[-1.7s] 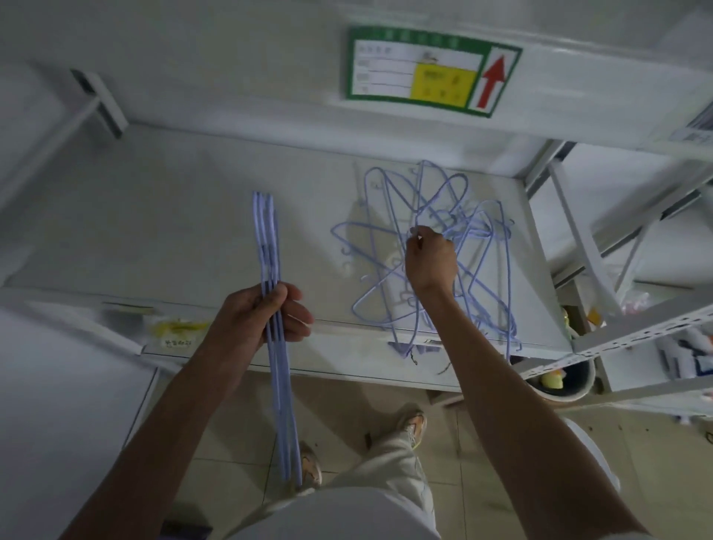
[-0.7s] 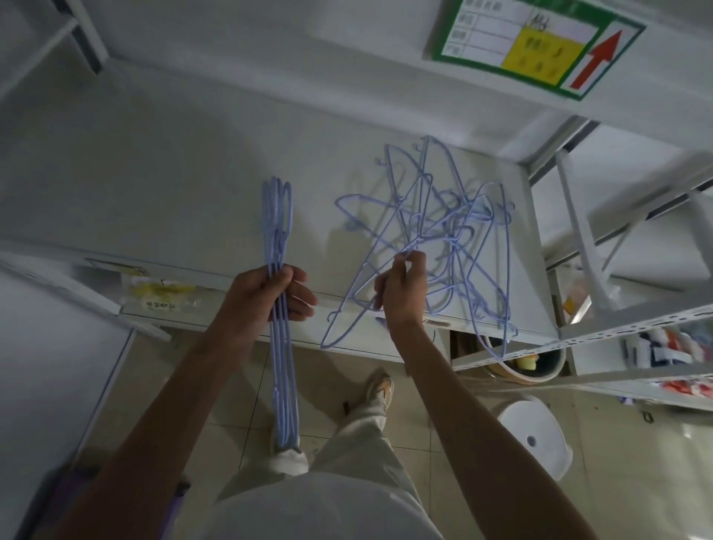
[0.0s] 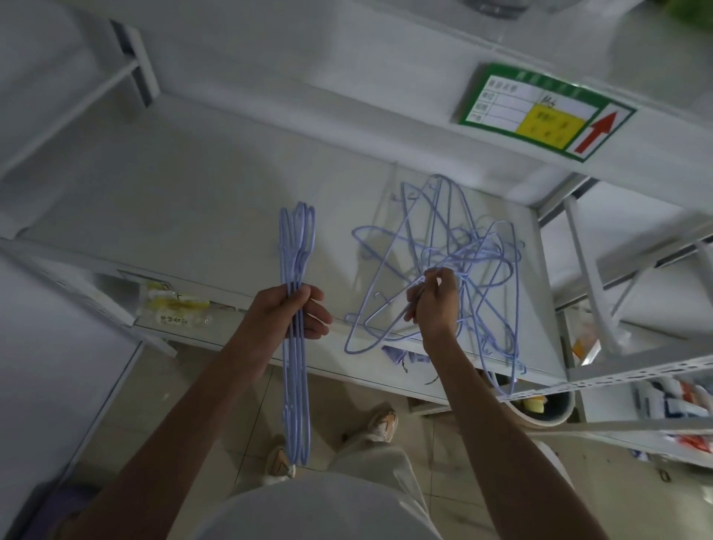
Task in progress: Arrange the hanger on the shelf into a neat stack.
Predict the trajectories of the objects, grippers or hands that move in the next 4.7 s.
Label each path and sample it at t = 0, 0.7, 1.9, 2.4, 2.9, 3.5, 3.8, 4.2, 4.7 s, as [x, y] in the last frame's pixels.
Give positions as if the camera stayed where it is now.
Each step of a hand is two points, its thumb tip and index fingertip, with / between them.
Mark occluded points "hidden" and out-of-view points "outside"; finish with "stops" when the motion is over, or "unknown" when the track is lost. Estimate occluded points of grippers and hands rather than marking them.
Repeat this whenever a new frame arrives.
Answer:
bunch of lavender hangers: [295, 331] [264, 310] [294, 355] [370, 330] [440, 327] [434, 342] [440, 338] [423, 310] [394, 302]
lavender plastic hanger: [500, 306] [500, 306] [500, 306] [500, 306] [500, 306] [517, 284] [542, 282] [569, 268] [437, 282]
left hand: [306, 288]/[324, 301] [282, 243]/[300, 263] [319, 302]/[334, 312] [394, 287]/[407, 293] [454, 289]/[466, 294] [435, 300]/[451, 301] [437, 296]/[456, 297] [425, 276]/[443, 279] [411, 265]/[423, 270]
right hand: [437, 282]/[424, 281] [421, 261]/[414, 271] [336, 280]/[337, 243] [388, 277]/[387, 303] [486, 299]/[476, 302] [507, 281]/[506, 289] [561, 269]/[556, 283] [583, 289]/[574, 283] [463, 317]/[446, 315]

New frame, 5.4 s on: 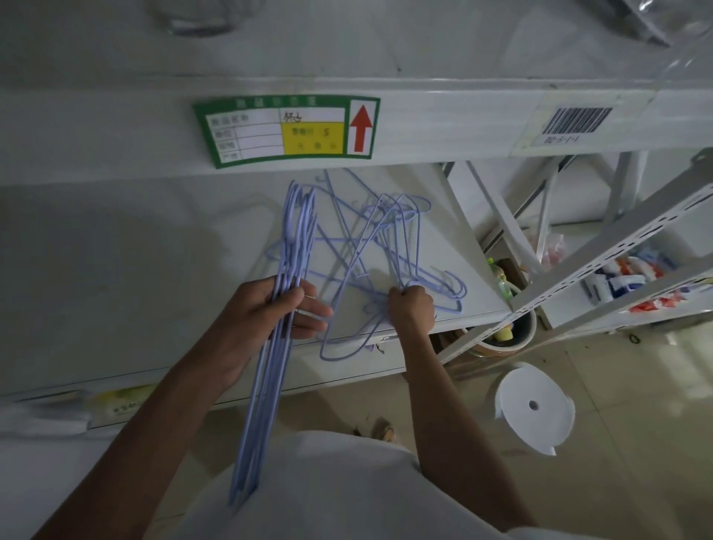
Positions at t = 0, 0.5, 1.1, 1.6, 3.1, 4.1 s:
bunch of lavender hangers: [275, 340] [297, 338] [248, 322] [209, 369] [185, 374] [222, 383]
lavender plastic hanger: [368, 273] [389, 271] [295, 290] [247, 350] hidden hidden
lavender plastic hanger: [373, 269] [393, 267] [290, 287] [240, 352] hidden hidden
left hand: [299, 290]/[312, 296] [314, 287]/[328, 292] [244, 278]/[255, 280] [223, 313]/[232, 309] [195, 316]/[222, 314] [243, 348]/[252, 357]
right hand: [398, 292]/[399, 300] [408, 265]/[401, 272] [290, 286]/[275, 297] [230, 323]/[211, 321] [189, 356]/[172, 366] [205, 398]/[190, 418]

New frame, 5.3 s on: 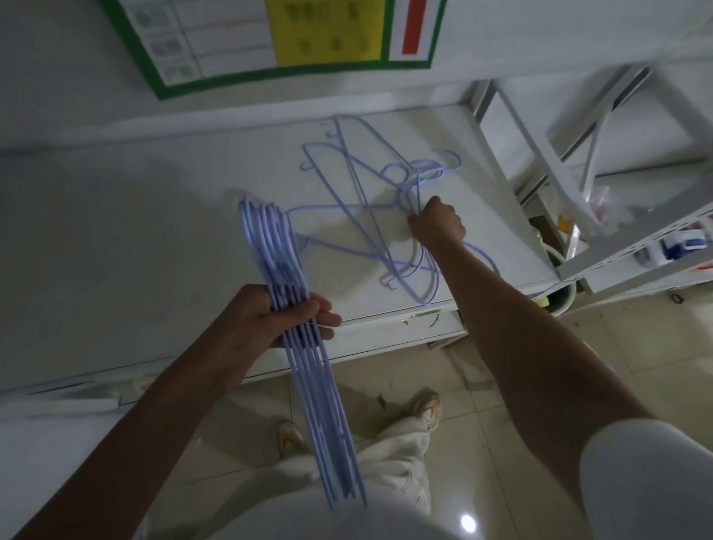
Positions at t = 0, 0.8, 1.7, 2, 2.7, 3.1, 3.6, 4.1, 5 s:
bunch of lavender hangers: [304, 347] [305, 358] [346, 336] [375, 339] [282, 452] [284, 467] [427, 523] [451, 454] [444, 337]
lavender plastic hanger: [381, 206] [427, 181] [382, 223] [384, 220] [371, 286] [361, 442] hidden hidden hidden
lavender plastic hanger: [373, 223] [373, 223] [373, 223] [396, 226] [379, 355] outside hidden hidden hidden
lavender plastic hanger: [392, 234] [392, 234] [392, 234] [392, 234] [392, 234] [392, 234] [392, 234] [392, 234] [414, 252]
left hand: [311, 306]/[323, 309] [310, 311]/[323, 313] [330, 296]/[342, 291] [354, 301]/[364, 294] [272, 389]/[289, 386] [306, 412]/[306, 398] [431, 465]/[428, 436] [447, 404]/[442, 381] [438, 294]/[431, 275]
right hand: [414, 217]/[430, 211] [468, 187]/[452, 188] [419, 210]/[428, 205] [414, 200]/[427, 202] [353, 262]/[344, 287] [346, 417]/[338, 447] [424, 466]/[411, 477] [459, 345]/[456, 352] [441, 238]/[430, 242]

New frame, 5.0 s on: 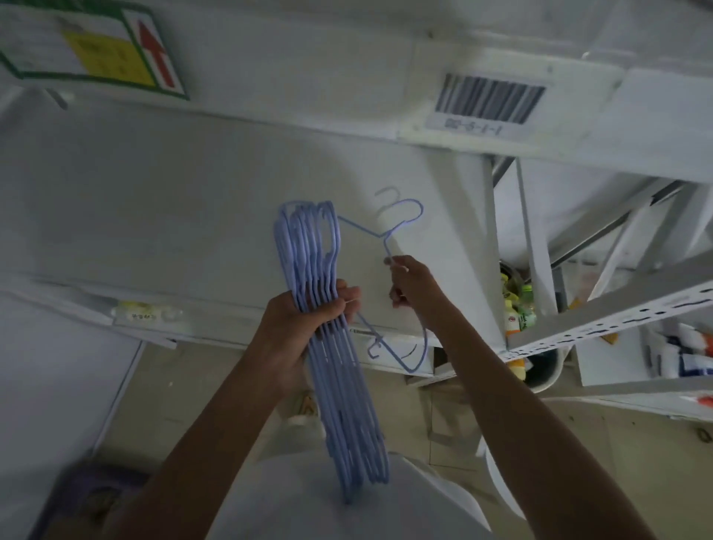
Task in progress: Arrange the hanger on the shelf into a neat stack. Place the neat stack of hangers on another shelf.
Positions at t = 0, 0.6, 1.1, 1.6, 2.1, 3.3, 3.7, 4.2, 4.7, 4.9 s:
bunch of lavender hangers: [331, 345] [373, 449] outside outside outside [337, 271] [339, 242] stops
left hand: [339, 306]/[344, 288] [378, 396]/[381, 385] outside/[312, 506] outside outside/[153, 488] [313, 235]/[288, 246] [317, 213]/[317, 210] [316, 215]/[315, 206] [304, 213]/[306, 198] [298, 218]/[300, 194]
right hand: [396, 268]/[388, 268] [385, 410]/[363, 393] outside outside outside [373, 204]/[380, 262] [403, 208]/[403, 204] [377, 212]/[377, 222] [374, 219]/[372, 227] [381, 223]/[377, 226]

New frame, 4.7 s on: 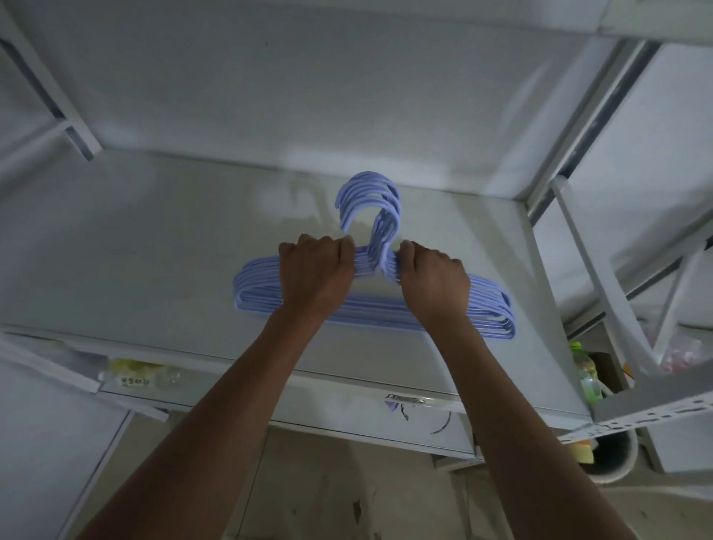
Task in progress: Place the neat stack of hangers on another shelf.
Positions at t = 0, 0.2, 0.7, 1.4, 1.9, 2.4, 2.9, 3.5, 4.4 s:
bunch of lavender hangers: [374, 283] [374, 282] [377, 283] [378, 283] [379, 284] [372, 291] [370, 289] [368, 292] [372, 301]
left hand: [335, 250]/[336, 235] [327, 257]/[330, 230] [362, 263]/[338, 254] [365, 266]/[349, 255] [360, 265]/[340, 267] [366, 273]/[344, 273] [363, 272]/[340, 268] [358, 271]/[335, 267] [351, 296]/[313, 288]
right hand: [419, 256]/[415, 266] [425, 261]/[420, 265] [404, 245]/[415, 276] [386, 268]/[410, 265] [420, 261]/[407, 259] [529, 281]/[482, 280] [543, 286]/[506, 277] [387, 288]/[406, 266] [393, 293]/[431, 290]

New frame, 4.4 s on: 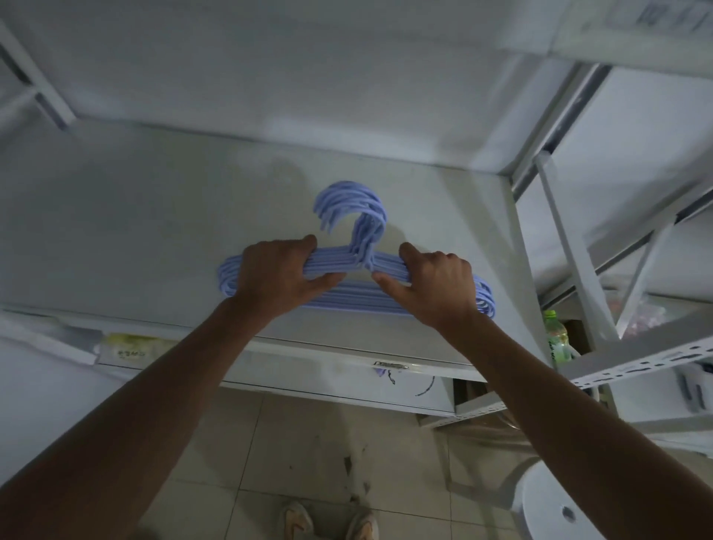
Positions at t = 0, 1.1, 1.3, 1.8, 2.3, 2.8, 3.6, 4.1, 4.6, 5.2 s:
bunch of lavender hangers: [359, 276] [142, 534] outside outside outside outside [51, 210] [60, 208] [56, 206] [53, 209]
left hand: [339, 272]/[302, 264] [36, 524]/outside outside outside outside outside [19, 203]/[6, 208] [4, 205]/outside outside outside
right hand: [378, 269]/[414, 266] [94, 482]/[237, 440] outside/[87, 524] outside/[9, 430] outside outside/[33, 241] [42, 171]/[96, 193] [79, 188]/[94, 180] [82, 183]/[100, 185] [80, 182]/[95, 179]

